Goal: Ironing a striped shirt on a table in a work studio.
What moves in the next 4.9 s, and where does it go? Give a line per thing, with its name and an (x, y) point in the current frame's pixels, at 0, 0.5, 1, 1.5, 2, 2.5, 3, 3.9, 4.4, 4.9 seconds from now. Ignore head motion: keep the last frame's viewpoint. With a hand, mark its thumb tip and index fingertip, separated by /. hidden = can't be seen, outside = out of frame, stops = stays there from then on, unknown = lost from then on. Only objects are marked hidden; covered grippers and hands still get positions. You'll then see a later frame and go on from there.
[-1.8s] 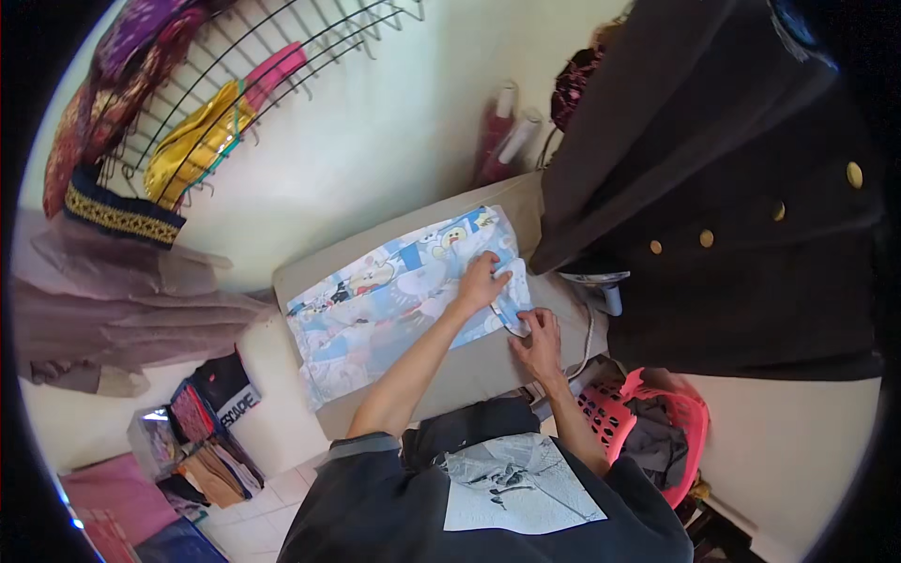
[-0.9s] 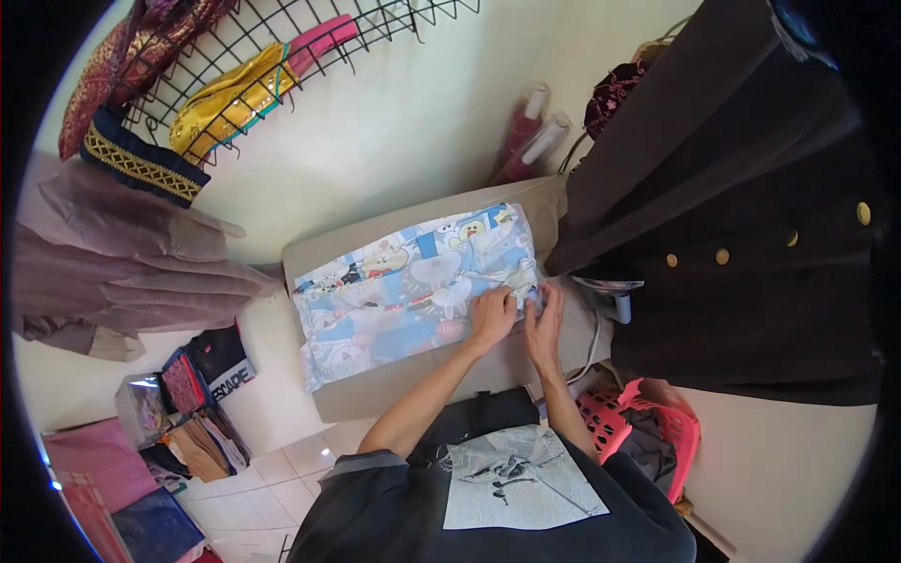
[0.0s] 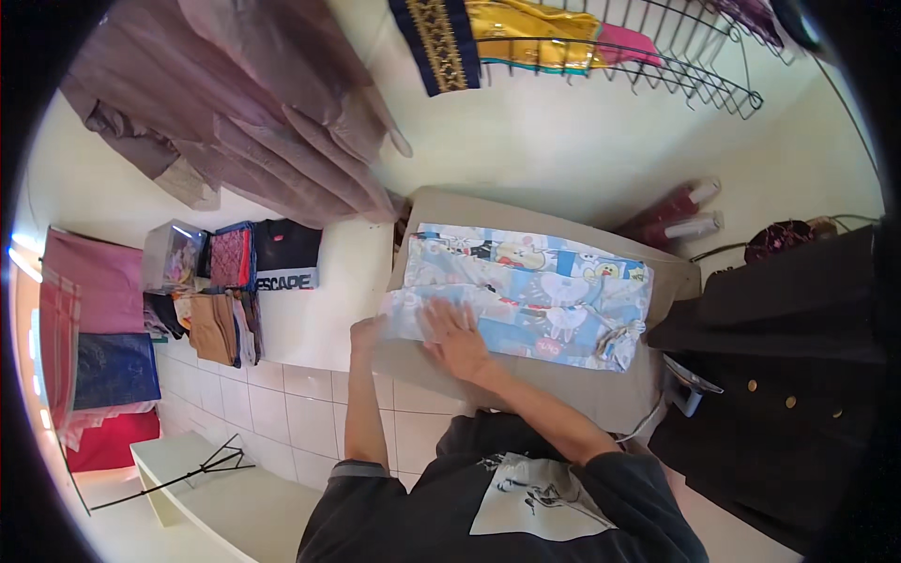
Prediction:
light blue cartoon-print garment: (524, 296) (517, 294) (521, 297) (517, 296) (521, 294) (525, 297) (530, 296) (544, 297) (565, 305) (568, 304)
left hand: (382, 320)/(377, 325) (439, 324)/(437, 312) (401, 304)/(394, 299) (394, 327)/(389, 315) (429, 320)/(427, 304) (430, 290)/(419, 284) (435, 297)/(429, 274) (417, 270)/(436, 260) (499, 309)/(492, 278) (513, 338)/(514, 302)
right hand: (429, 344)/(429, 308) (426, 345)/(424, 317) (407, 344)/(412, 311) (405, 335)/(414, 295) (434, 338)/(452, 298) (448, 323)/(465, 303) (443, 336)/(468, 308) (442, 286)/(458, 263) (568, 308)/(584, 290) (581, 322)/(601, 304)

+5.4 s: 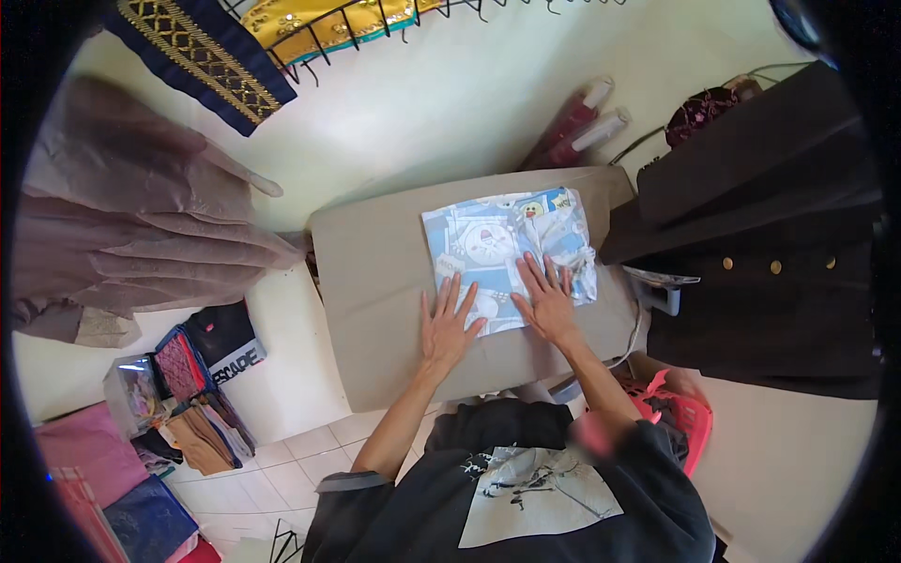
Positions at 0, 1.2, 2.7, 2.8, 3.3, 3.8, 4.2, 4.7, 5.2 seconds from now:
light blue cartoon-print garment: (508, 259) (515, 255) (537, 247) (530, 248) (539, 254) (553, 251) (544, 248) (536, 265) (529, 269)
left hand: (484, 322)/(475, 284) (491, 302)/(474, 266) (505, 196)/(490, 174) (536, 189)/(515, 164) (509, 201)/(505, 196) (525, 191)/(510, 170) (509, 208)/(488, 195) (509, 222)/(488, 207) (501, 210)/(492, 216)
right hand: (516, 295)/(520, 261) (478, 221)/(477, 190) (534, 307)/(537, 292) (560, 293)/(560, 285) (587, 296)/(589, 291) (587, 307)/(590, 309) (531, 302)/(531, 301) (524, 322)/(521, 320) (523, 328)/(511, 338)

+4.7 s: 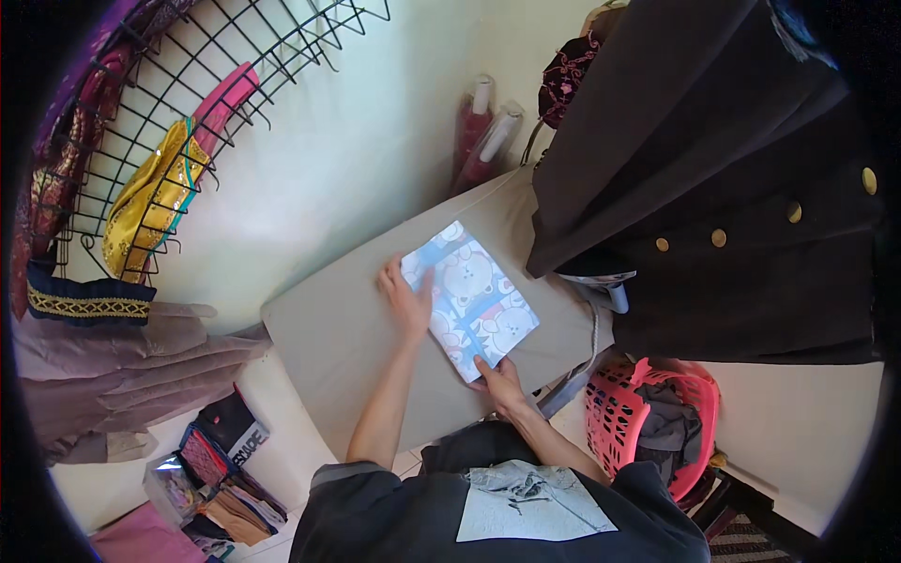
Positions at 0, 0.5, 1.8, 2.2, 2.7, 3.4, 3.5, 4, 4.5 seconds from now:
light blue cartoon-print garment: (470, 300) (466, 305) (455, 303) (452, 303) (453, 302) (461, 303) (463, 309) (483, 330) (361, 450)
left hand: (428, 269)/(402, 261) (418, 259)/(415, 265) (471, 342)/(437, 319) (484, 350)/(446, 332) (474, 349)/(444, 329) (475, 346)/(472, 344) (484, 349)/(481, 345) (400, 359)/(450, 327) (335, 450)/(337, 423)
right hand: (476, 358)/(477, 353) (478, 363)/(473, 373) (456, 288)/(438, 263) (418, 310)/(396, 292) (485, 325)/(473, 298) (498, 351)/(494, 350) (491, 345)/(490, 333) (507, 348)/(519, 300) (416, 461)/(410, 420)

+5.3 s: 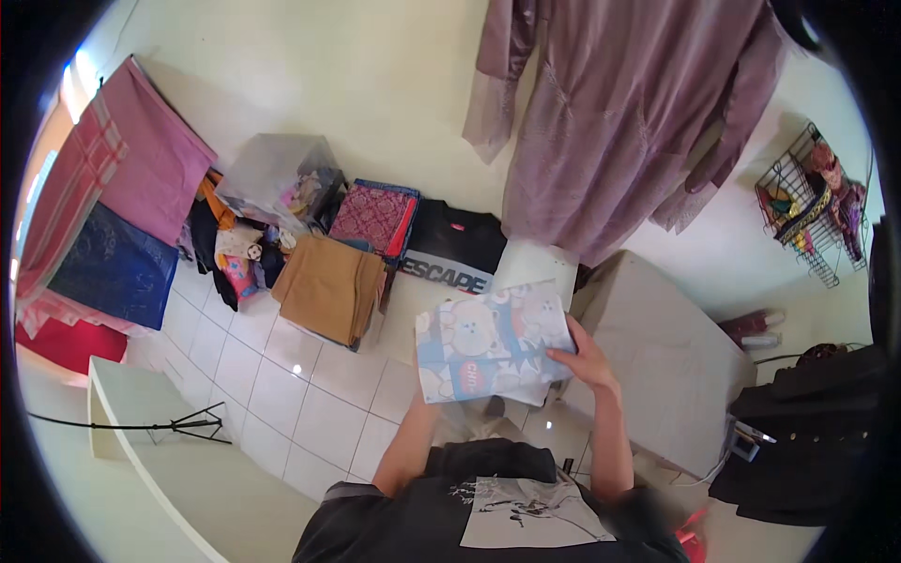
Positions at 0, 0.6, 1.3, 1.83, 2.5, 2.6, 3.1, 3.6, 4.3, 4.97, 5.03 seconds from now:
light blue cartoon-print garment: (493, 342) (460, 244) (449, 242) (451, 245) (453, 252) (452, 251) (463, 246) stops
navy and white striped shirt: hidden hidden hidden hidden hidden hidden hidden hidden (656, 555) (634, 526) (633, 530)
left hand: (435, 333)/(455, 316) (424, 234)/(427, 239) (434, 261)/(429, 229) (452, 257)/(454, 233) (445, 242)/(444, 235) (445, 243)/(444, 231) (459, 304)/(469, 280) (465, 432)/(468, 428) (479, 439)/(478, 439) (530, 516)/(530, 510) (528, 510)/(527, 505)
right hand: (548, 356)/(556, 314) (487, 279)/(503, 273) (489, 275)/(507, 262) (472, 261)/(496, 251) (464, 255)/(484, 251) (466, 251)/(489, 246) (478, 379)/(501, 368) (466, 497)/(465, 498) (600, 562)/(600, 558) (627, 532)/(633, 525) (628, 535)/(633, 529)

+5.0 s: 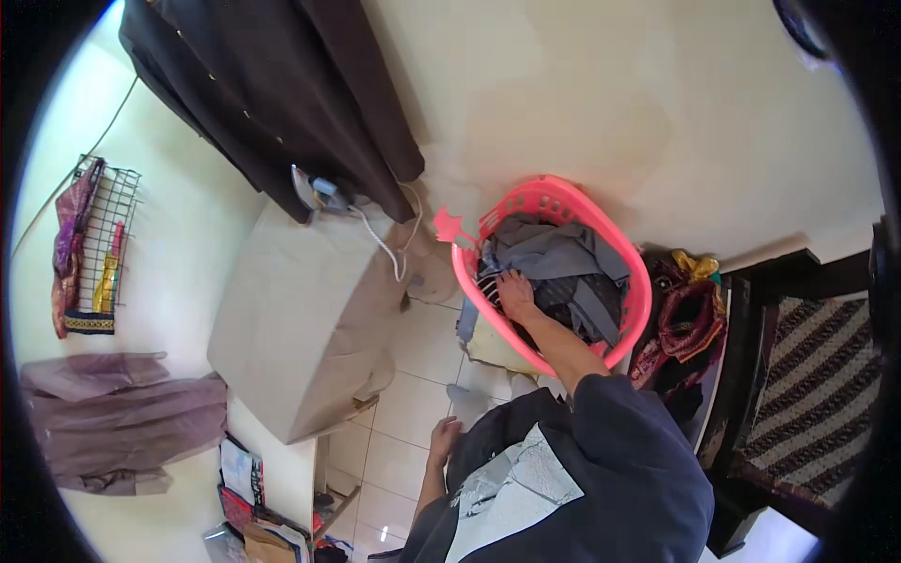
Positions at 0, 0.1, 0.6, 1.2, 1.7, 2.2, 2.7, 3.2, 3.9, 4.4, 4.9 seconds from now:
navy and white striped shirt: (490, 289) (498, 287) (565, 270) (508, 304) (370, 383) (324, 381) (299, 385) (322, 422) (333, 421) (328, 444) (323, 449)
left hand: (454, 425)/(455, 418) (448, 426)/(449, 420) (448, 374)/(445, 362) (461, 331)/(447, 311) (350, 386)/(339, 374) (241, 428)/(241, 417) (224, 423)/(238, 416) (222, 426)/(232, 419) (313, 490)/(306, 485) (298, 458)/(294, 455) (304, 457)/(308, 453)
right hand: (500, 295)/(494, 285) (507, 291)/(502, 282) (599, 255)/(596, 237) (521, 298)/(524, 287) (413, 347)/(401, 329) (387, 287)/(378, 284) (331, 293)/(331, 301) (338, 340)/(332, 340) (373, 326)/(378, 326) (364, 388)/(357, 383) (309, 429)/(322, 432)

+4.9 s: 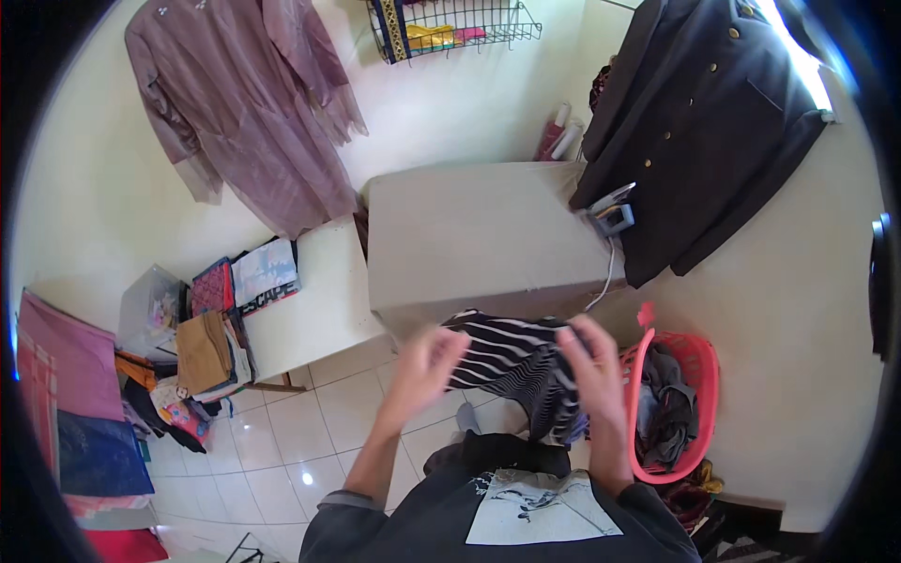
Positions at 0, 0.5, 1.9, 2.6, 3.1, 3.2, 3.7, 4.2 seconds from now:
navy and white striped shirt: (514, 360) (482, 381) (457, 303) (484, 249) (479, 257) stops
left hand: (463, 347)/(456, 346) (488, 388)/(501, 378) (343, 260)/(337, 267) (377, 206)/(379, 207) (405, 187)/(400, 190) (409, 194)/(403, 198) (416, 226)/(393, 213) (410, 194)/(407, 190)
right hand: (554, 338)/(551, 349) (488, 412)/(459, 360) (582, 268)/(583, 265) (578, 181)/(580, 172) (521, 165)/(527, 165) (521, 171)/(526, 171) (529, 195)/(537, 187) (529, 175)/(532, 174)

